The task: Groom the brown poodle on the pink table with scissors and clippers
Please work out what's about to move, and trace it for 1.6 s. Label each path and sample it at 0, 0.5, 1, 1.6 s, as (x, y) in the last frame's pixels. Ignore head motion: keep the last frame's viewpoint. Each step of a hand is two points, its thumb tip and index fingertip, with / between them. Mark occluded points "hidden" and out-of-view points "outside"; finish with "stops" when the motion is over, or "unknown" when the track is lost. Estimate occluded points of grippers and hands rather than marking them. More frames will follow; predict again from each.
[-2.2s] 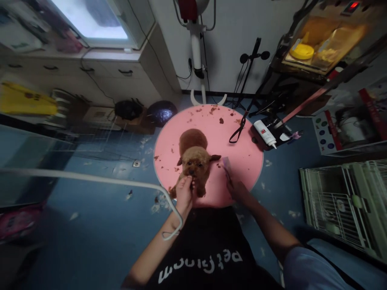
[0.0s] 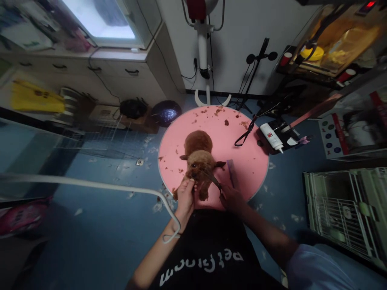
curved steel grooming scissors: hidden (213, 180) (226, 187) (219, 190)

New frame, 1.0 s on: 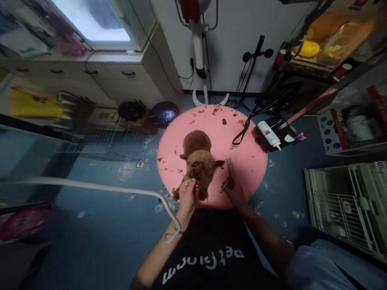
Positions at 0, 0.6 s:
curved steel grooming scissors: (225, 185) (217, 189)
right hand: (221, 186)/(222, 181) (221, 209)/(217, 198)

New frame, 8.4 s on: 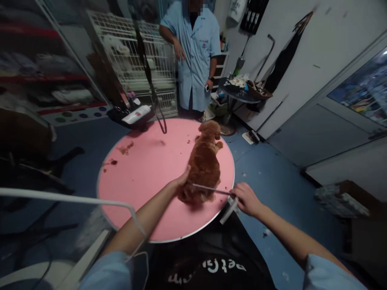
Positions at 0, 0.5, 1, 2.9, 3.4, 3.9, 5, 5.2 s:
curved steel grooming scissors: (229, 211) (241, 246) (243, 246) (250, 235) (255, 227) (258, 235) (240, 217) (247, 232)
purple grooming comb: (213, 190) (217, 221) (221, 220) (225, 212) (233, 205) (231, 226) (220, 197) (222, 229)
brown poodle: hidden (208, 178) (207, 173) (211, 170) (213, 169) hidden (214, 169) (214, 169)
right hand: (234, 204)/(230, 204) (238, 222)/(234, 222) (240, 222)/(237, 222) (239, 218)/(238, 218) (247, 208)/(246, 209) (247, 212)/(248, 213) (235, 198)/(236, 199) (238, 219)/(239, 216)

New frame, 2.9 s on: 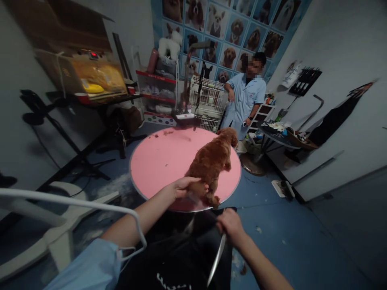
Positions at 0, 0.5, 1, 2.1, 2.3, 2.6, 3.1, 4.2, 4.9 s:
curved steel grooming scissors: (218, 255) (229, 249) (228, 261) (219, 230) (218, 255) (220, 224) (222, 188) (213, 190) (208, 204)
purple grooming comb: (204, 208) (215, 205) (202, 225) (208, 194) (194, 226) (233, 186) (227, 182) stops
brown poodle: (211, 163) (213, 163) hidden (214, 162) (214, 163) (214, 161) (213, 156) (213, 150) (210, 147)
right hand: (215, 223)/(215, 227) (229, 218)/(228, 222) (227, 221)/(228, 227) (222, 204)/(223, 209) (214, 228)/(218, 231) (232, 201)/(228, 206) (217, 182)/(206, 182) (199, 201)/(202, 202) (217, 217)/(205, 213)

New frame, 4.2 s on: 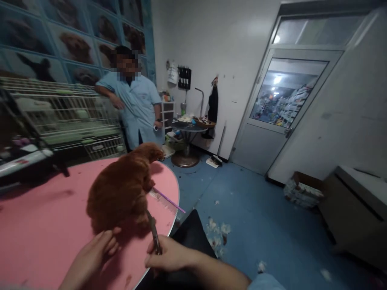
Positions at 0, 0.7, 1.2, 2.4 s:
curved steel grooming scissors: (154, 232) (153, 257) (126, 231) (135, 242)
brown poodle: (122, 188) (114, 189) (110, 185) (115, 183)
right hand: (139, 269)/(147, 261) (170, 262)/(158, 268) (142, 230)/(129, 242) (158, 243)/(148, 245)

